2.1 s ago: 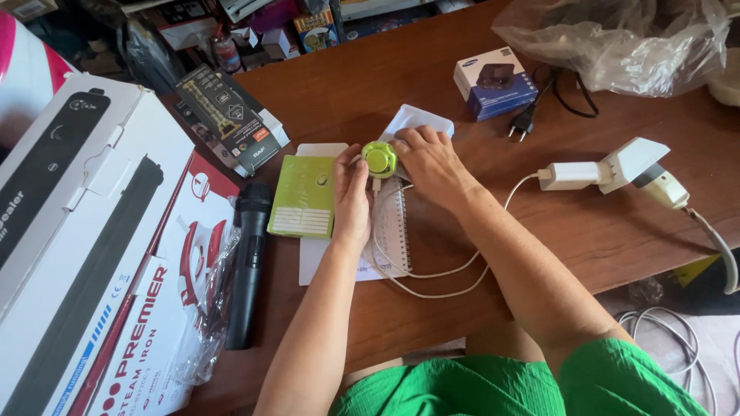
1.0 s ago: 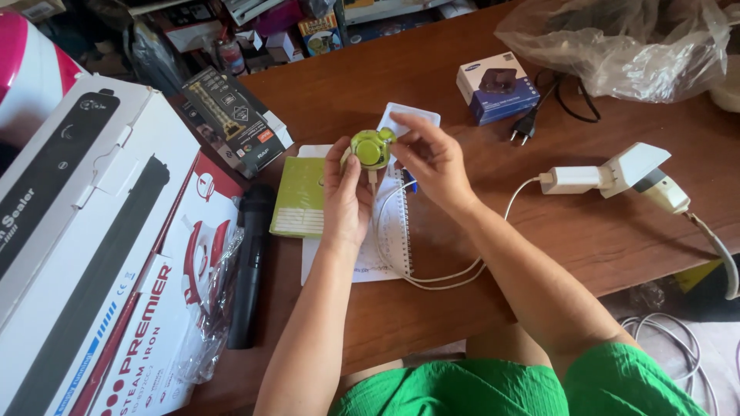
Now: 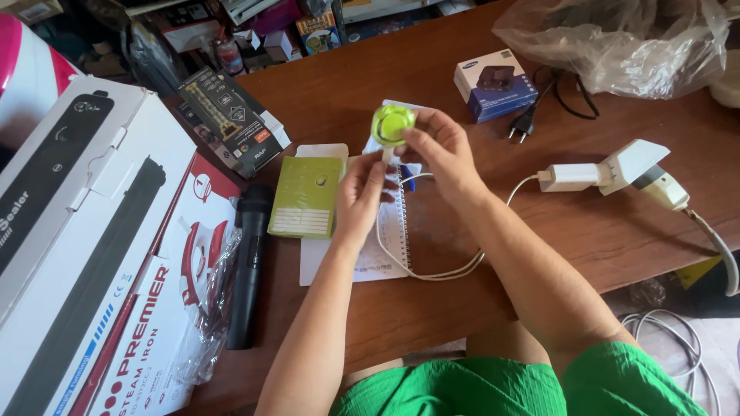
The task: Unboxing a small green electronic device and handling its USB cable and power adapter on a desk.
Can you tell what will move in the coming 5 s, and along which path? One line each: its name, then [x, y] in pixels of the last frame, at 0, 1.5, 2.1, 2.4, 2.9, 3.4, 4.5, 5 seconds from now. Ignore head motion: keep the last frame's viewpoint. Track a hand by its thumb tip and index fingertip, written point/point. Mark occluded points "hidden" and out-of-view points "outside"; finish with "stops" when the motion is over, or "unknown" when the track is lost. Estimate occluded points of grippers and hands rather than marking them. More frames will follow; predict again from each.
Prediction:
small round green device: [393, 125] [381, 139] [390, 147] [454, 100] [454, 152] [469, 158] stops
white USB cable: [435, 277] [439, 279] [444, 280] [447, 282] [464, 282] [477, 274] [497, 285] [428, 317]
left hand: [382, 164]/[390, 154] [380, 169]/[393, 174] [388, 162]/[398, 177] [415, 194]/[420, 207] [431, 212]/[424, 202] [411, 193]/[422, 184] [520, 187]/[511, 187] [395, 257]/[383, 242]
right hand: [402, 131]/[402, 119] [421, 112]/[385, 131] [381, 143]/[383, 151] [455, 90]/[445, 103] [448, 147]/[459, 133] [535, 177]/[553, 137] [532, 201]/[545, 175] [529, 207]/[548, 166]

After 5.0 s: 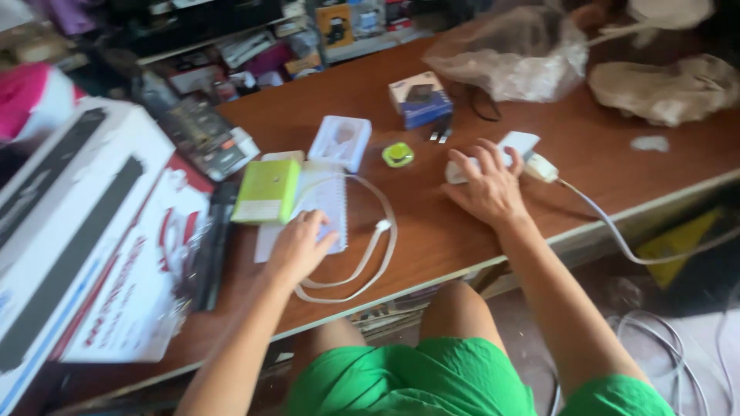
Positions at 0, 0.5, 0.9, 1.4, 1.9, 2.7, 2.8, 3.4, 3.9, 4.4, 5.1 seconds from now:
white USB cable: [361, 283] [335, 290] stops
lime green cardboard box: [267, 190] [275, 181] [282, 176] [282, 164] [289, 169] [263, 179] [269, 177] [281, 179] [285, 184] [292, 190] [292, 198]
left hand: [335, 235]/[326, 224] [288, 205]/[250, 182] [305, 196]/[261, 163] [292, 205]/[270, 162] [301, 208]/[280, 158] [279, 182]/[231, 157] [281, 184]/[251, 160] [288, 188]/[289, 157] [293, 201]/[300, 168] [301, 219]/[313, 174] [301, 220]/[311, 170]
right hand: [444, 188]/[453, 153] [336, 227]/[334, 196] [283, 198]/[283, 168] [312, 175]/[303, 157] [312, 192]/[316, 182] [278, 219]/[284, 211] [282, 198]/[294, 200] [305, 196]/[297, 178] [309, 208]/[293, 185] [321, 217]/[323, 212] [313, 223]/[321, 229]

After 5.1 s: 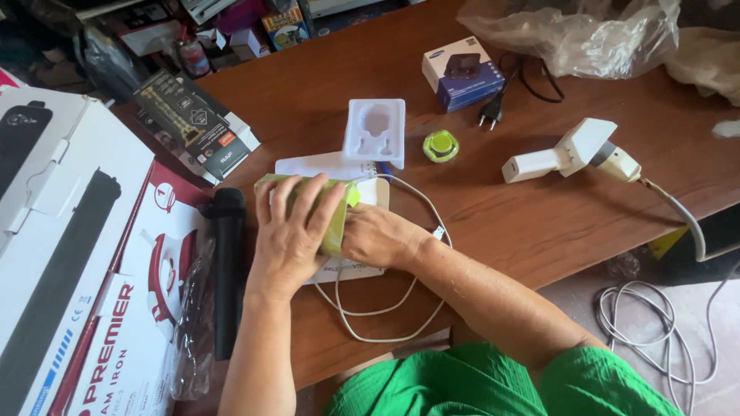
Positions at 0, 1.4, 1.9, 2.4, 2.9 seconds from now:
lime green cardboard box: [312, 211] [340, 229] [340, 225] [313, 200] [284, 225]
short bundled black cable: hidden hidden hidden [353, 169] [381, 181]
left hand: [323, 237]/[344, 183] [346, 270]/[362, 191] [345, 268]/[356, 191] [318, 238]/[286, 166] [370, 209]/[359, 184]
right hand: [339, 239]/[347, 245] [344, 230]/[335, 232] [342, 234]/[331, 235] [358, 180]/[353, 150] [390, 189]/[393, 173]

